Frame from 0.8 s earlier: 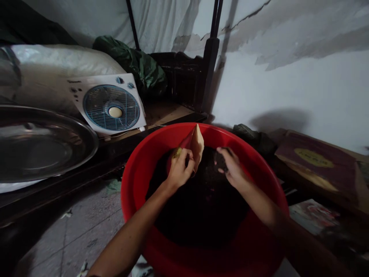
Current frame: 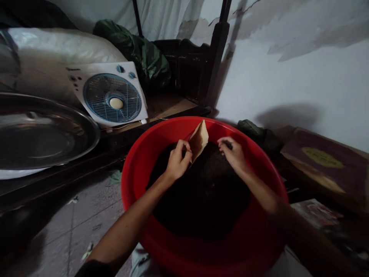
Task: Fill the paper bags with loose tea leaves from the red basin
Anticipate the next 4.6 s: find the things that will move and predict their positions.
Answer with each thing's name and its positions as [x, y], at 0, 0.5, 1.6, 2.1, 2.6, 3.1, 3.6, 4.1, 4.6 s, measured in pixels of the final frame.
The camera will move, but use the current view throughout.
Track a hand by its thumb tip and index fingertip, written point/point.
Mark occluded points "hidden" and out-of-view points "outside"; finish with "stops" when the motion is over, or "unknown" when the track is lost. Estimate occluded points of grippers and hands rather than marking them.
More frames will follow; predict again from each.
red and kraft paper bag: [197, 142] [189, 135] [198, 139] [184, 134] [194, 137] [202, 151] [193, 137] [192, 136] [199, 149]
left hand: [190, 150]/[188, 150] [180, 144]/[181, 144] [190, 148]/[187, 152] [175, 138]/[175, 146] [185, 145]/[184, 152] [199, 155]/[197, 160] [182, 140]/[182, 148] [179, 140]/[180, 147] [192, 149]/[190, 156]
right hand: [216, 146]/[214, 144] [212, 232]/[199, 202] [217, 139]/[215, 143] [222, 194]/[218, 176] [206, 166]/[206, 162] [221, 117]/[218, 121] [200, 177]/[202, 164] [192, 205]/[185, 195] [215, 111]/[215, 115]

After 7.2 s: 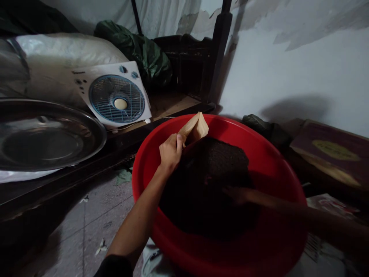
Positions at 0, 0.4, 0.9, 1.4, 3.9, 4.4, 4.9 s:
red and kraft paper bag: [194, 132] [197, 136] [201, 145] [195, 136] [203, 145] [200, 136] [199, 137]
left hand: [179, 135]/[181, 144] [185, 143]/[185, 151] [191, 149]/[190, 157] [180, 141]/[182, 149] [194, 145]/[191, 155] [186, 139]/[186, 149] [188, 140]/[186, 150]
right hand: [230, 209]/[219, 192] [212, 195]/[209, 187] [212, 139]/[207, 132] [210, 222]/[202, 194] [210, 123]/[214, 115] [221, 168]/[224, 160] [222, 210]/[213, 198]

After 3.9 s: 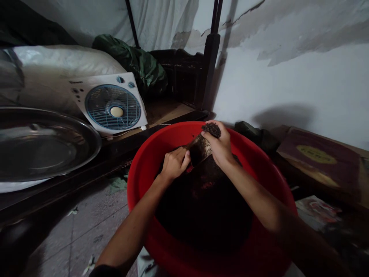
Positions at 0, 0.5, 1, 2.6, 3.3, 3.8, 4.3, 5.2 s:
red and kraft paper bag: [197, 152] [195, 143] [194, 143] [189, 140] [200, 156] [190, 141] [188, 141] [204, 154]
left hand: [189, 152]/[186, 161] [181, 146]/[181, 155] [183, 147]/[182, 156] [177, 143]/[177, 153] [192, 156]/[188, 166] [174, 143]/[175, 153] [173, 142]/[174, 152] [191, 153]/[187, 161]
right hand: [203, 130]/[207, 123] [216, 174]/[219, 166] [218, 216]/[209, 204] [210, 232]/[199, 219] [217, 126]/[211, 130] unknown

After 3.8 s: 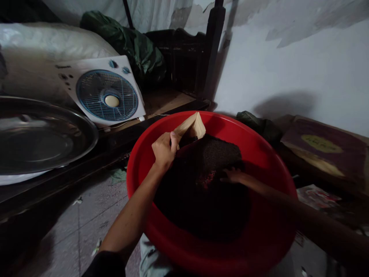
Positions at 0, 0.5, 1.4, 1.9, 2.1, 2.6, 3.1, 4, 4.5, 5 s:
red and kraft paper bag: [190, 131] [188, 131] [205, 144] [191, 134] [191, 133] [193, 136] [203, 150] [170, 130] [185, 132] [199, 141]
left hand: [173, 133]/[174, 144] [171, 133]/[174, 143] [191, 143]/[187, 153] [173, 134]/[174, 145] [172, 133]/[173, 144] [175, 136]/[176, 147] [191, 146]/[187, 156] [155, 130]/[158, 142] [175, 137]/[173, 149] [188, 144]/[186, 152]

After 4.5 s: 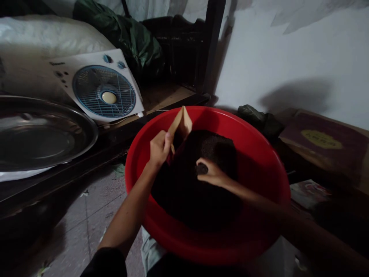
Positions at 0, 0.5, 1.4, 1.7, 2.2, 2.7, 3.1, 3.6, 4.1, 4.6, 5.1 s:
red and kraft paper bag: [180, 129] [194, 137] [164, 130] [166, 131] [175, 131] [173, 129] [167, 128] [165, 129] [183, 134] [176, 132] [175, 131]
left hand: [170, 134]/[169, 145] [183, 141]/[182, 149] [151, 135]/[155, 145] [152, 136]/[156, 145] [165, 139]/[168, 145] [162, 135]/[164, 144] [156, 132]/[161, 140] [152, 132]/[158, 139] [174, 142]/[172, 149] [165, 140]/[166, 148] [164, 135]/[165, 145]
right hand: [199, 175]/[197, 167] [203, 112]/[204, 111] [182, 185]/[182, 169] [199, 202]/[192, 194] [198, 104]/[198, 100] [200, 113]/[197, 115] [187, 171]/[187, 158] [200, 205]/[192, 196] [202, 116]/[207, 113] [204, 106]/[201, 111] unknown

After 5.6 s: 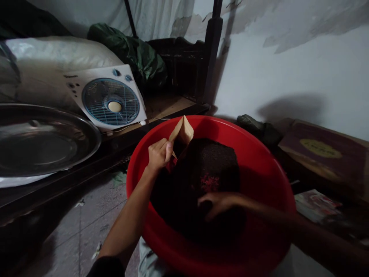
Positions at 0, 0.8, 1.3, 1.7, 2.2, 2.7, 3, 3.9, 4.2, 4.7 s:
red and kraft paper bag: [180, 138] [186, 142] [161, 133] [164, 135] [171, 136] [179, 140] [174, 137] stops
left hand: [170, 143]/[170, 152] [178, 145]/[175, 151] [148, 134]/[150, 144] [150, 134]/[153, 144] [160, 138]/[160, 148] [168, 142]/[167, 151] [161, 138]/[163, 147] [160, 139]/[161, 148] [164, 143]/[168, 148] [169, 141]/[168, 147]
right hand: [206, 220]/[197, 208] [190, 117]/[188, 116] [191, 174]/[192, 163] [186, 216]/[184, 198] [198, 171]/[199, 169] [190, 109]/[189, 109] [217, 133]/[213, 136] [213, 221]/[197, 203] [194, 148]/[198, 141] [174, 121]/[177, 116]

